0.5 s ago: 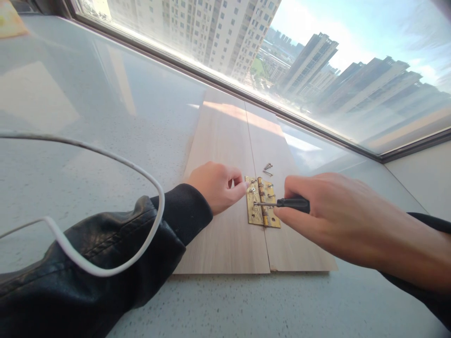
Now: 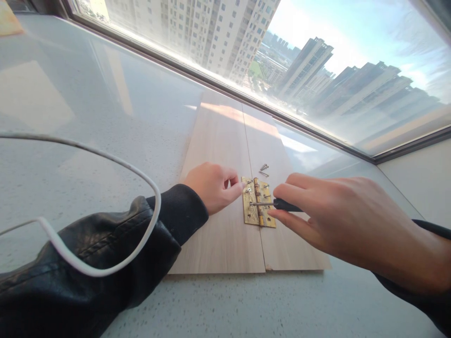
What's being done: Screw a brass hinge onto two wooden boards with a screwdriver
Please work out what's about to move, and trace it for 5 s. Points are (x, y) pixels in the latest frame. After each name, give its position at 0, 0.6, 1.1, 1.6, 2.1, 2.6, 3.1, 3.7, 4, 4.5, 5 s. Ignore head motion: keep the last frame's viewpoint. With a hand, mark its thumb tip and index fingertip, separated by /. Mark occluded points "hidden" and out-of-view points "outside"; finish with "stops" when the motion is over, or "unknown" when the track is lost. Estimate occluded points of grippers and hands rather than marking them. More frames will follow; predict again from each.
black-handled screwdriver: (278, 204) (277, 200) (275, 198) (277, 200) (276, 207) (278, 203) (279, 202) (283, 199) (321, 162) (280, 169) (291, 194)
small metal screw: (264, 173) (264, 173) (264, 173) (264, 173) (264, 173) (264, 173) (264, 173) (264, 173) (264, 173) (265, 175) (276, 205)
right hand: (280, 209)/(290, 207) (266, 201)/(296, 210) (283, 200)/(292, 204) (270, 203)/(302, 209) (283, 210)/(295, 214) (273, 211)/(301, 209) (274, 207)/(311, 214) (273, 187)/(303, 211) (308, 163)/(301, 161) (273, 178)/(271, 176) (285, 206)/(280, 203)

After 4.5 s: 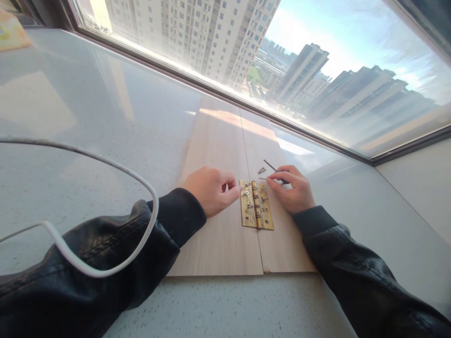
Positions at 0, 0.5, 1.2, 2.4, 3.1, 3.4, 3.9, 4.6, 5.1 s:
black-handled screwdriver: (278, 173) (288, 197) (286, 199) (280, 199) (278, 198) (279, 203) (304, 210) (310, 208) (304, 204)
small metal screw: (263, 178) (273, 208) (272, 210) stops
right hand: (271, 181)/(269, 179) (283, 209)/(278, 206) (282, 212)/(276, 206) (277, 212)/(273, 207) (273, 214)/(271, 206) (274, 212)/(272, 209) (305, 210)/(307, 205) (313, 213)/(311, 205) (303, 211)/(303, 199)

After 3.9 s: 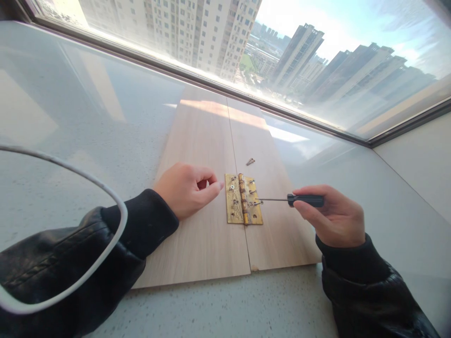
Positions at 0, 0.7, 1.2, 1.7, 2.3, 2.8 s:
black-handled screwdriver: (292, 200) (297, 197) (290, 194) (284, 193) stops

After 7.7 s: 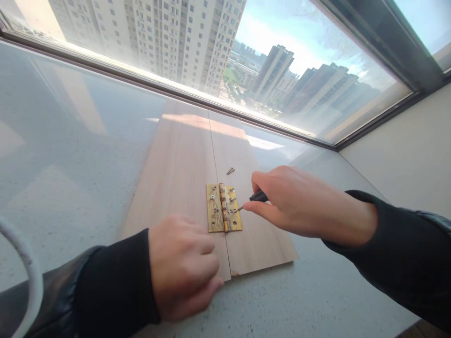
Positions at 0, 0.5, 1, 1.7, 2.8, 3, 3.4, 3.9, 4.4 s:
black-handled screwdriver: (254, 198) (250, 202) (254, 202) (251, 198) (251, 202) (253, 203) (268, 182) (239, 168) (261, 184)
small metal screw: (231, 172) (231, 172) (231, 172) (231, 172) (231, 172) (231, 172) (231, 172) (230, 172) (246, 191)
right hand: (246, 201)/(263, 200) (262, 200)/(268, 203) (255, 204)/(269, 203) (242, 201)/(264, 201) (258, 205)/(263, 206) (252, 207)/(264, 204) (260, 183)/(278, 195) (232, 173)/(233, 171) (249, 191)/(251, 191)

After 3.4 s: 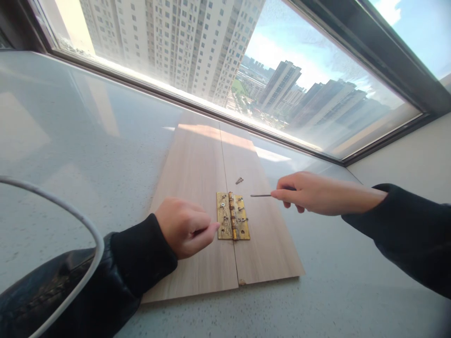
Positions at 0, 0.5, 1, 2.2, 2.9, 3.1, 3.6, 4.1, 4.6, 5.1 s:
black-handled screwdriver: (276, 194) (247, 178) (269, 196) (251, 229) (260, 238) (258, 237) (262, 235) (263, 234) (262, 240) (258, 234)
small metal screw: (240, 182) (239, 182) (254, 202) (245, 233) stops
right hand: (269, 195)/(286, 208) (240, 183)/(241, 181) (257, 202)/(259, 202) (242, 234)/(251, 234) (251, 237)/(240, 230) (250, 239)/(237, 227) (251, 234)/(247, 233) (249, 237)/(243, 224) (252, 235)/(244, 232) (247, 237)/(248, 228)

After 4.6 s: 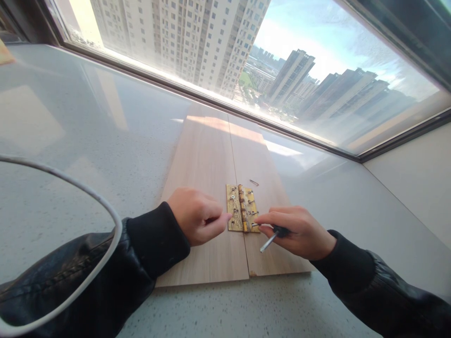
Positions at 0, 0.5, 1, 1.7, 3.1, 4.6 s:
black-handled screwdriver: (276, 234) (271, 228) (273, 234) (271, 234) (290, 217) (280, 219)
right hand: (264, 228)/(255, 224) (259, 230)/(260, 222) (265, 227)/(260, 225) (265, 227)/(258, 226) (291, 225)/(283, 217) (283, 233)/(288, 224)

